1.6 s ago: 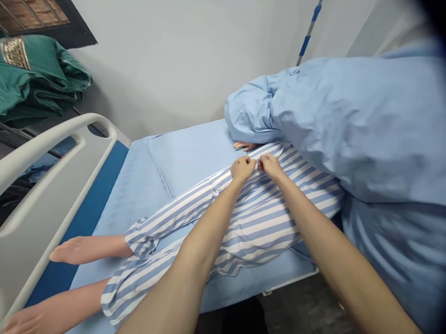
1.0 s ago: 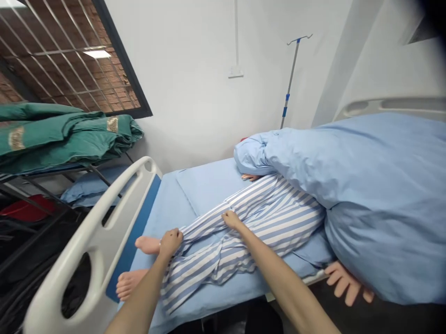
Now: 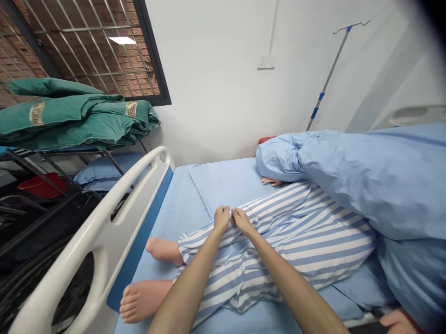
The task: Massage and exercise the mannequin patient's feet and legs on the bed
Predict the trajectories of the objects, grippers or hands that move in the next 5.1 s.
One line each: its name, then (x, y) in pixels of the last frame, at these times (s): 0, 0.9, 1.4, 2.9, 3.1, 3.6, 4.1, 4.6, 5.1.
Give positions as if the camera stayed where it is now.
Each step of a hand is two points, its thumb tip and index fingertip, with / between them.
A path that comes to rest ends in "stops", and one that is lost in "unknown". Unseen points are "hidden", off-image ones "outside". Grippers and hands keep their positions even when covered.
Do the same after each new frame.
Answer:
left hand: (226, 207)/(227, 214) (276, 200)/(276, 208) (196, 227)/(197, 235) (264, 196)/(264, 201) (269, 200)/(270, 204) (214, 268)/(214, 273) (164, 264)/(173, 269) (202, 272)/(205, 277) (243, 257)/(244, 265)
right hand: (234, 209)/(233, 217) (284, 199)/(282, 206) (214, 225)/(212, 232) (268, 191)/(265, 197) (269, 194)/(267, 199) (250, 255)/(248, 266) (183, 287)/(180, 300) (225, 264)/(222, 275) (269, 253)/(265, 261)

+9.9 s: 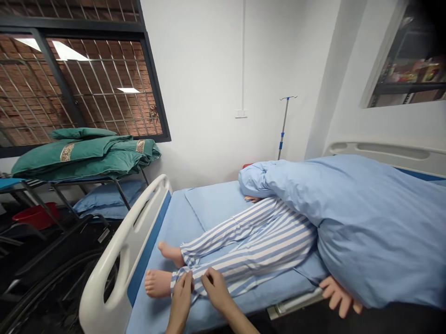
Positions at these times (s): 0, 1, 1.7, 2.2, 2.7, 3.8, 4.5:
right hand: (206, 278)/(208, 286) (252, 234)/(254, 240) (291, 222)/(292, 229) (276, 233)/(277, 237) (191, 260)/(187, 267) (269, 233)/(268, 241) (284, 228)/(284, 235)

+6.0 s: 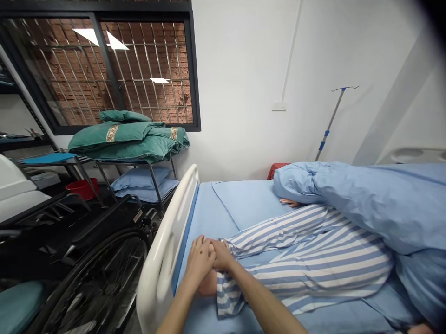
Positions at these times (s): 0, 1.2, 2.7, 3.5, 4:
mannequin leg in striped pajamas: (261, 236) (276, 222) (276, 238) (339, 213) (372, 212)
left hand: (210, 251)/(213, 243) (230, 250)/(235, 234) (235, 272)/(234, 272) (427, 239)/(403, 202) outside/(410, 180)

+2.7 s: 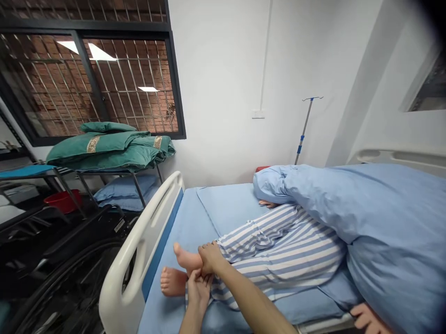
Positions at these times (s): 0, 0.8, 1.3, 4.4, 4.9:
mannequin leg in striped pajamas: (245, 238) (289, 215) (302, 212) (234, 237) (237, 244)
left hand: (202, 273)/(201, 273) (293, 227)/(285, 201) (306, 213)/(291, 185) unknown
right hand: (201, 278)/(201, 256) (257, 205)/(251, 196) unknown

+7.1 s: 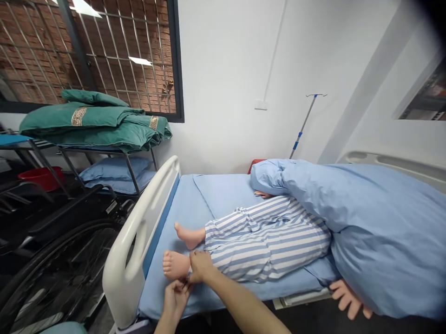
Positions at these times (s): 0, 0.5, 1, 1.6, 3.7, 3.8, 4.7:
mannequin leg in striped pajamas: (245, 258) (244, 259) (266, 261) (382, 205) hidden (276, 257) (378, 203)
left hand: (184, 282)/(179, 284) (187, 284)/(184, 282) (180, 280)/(179, 277) outside unknown
right hand: (189, 281)/(192, 257) (190, 283)/(193, 261) (194, 278)/(199, 249) (408, 140)/(385, 137) unknown

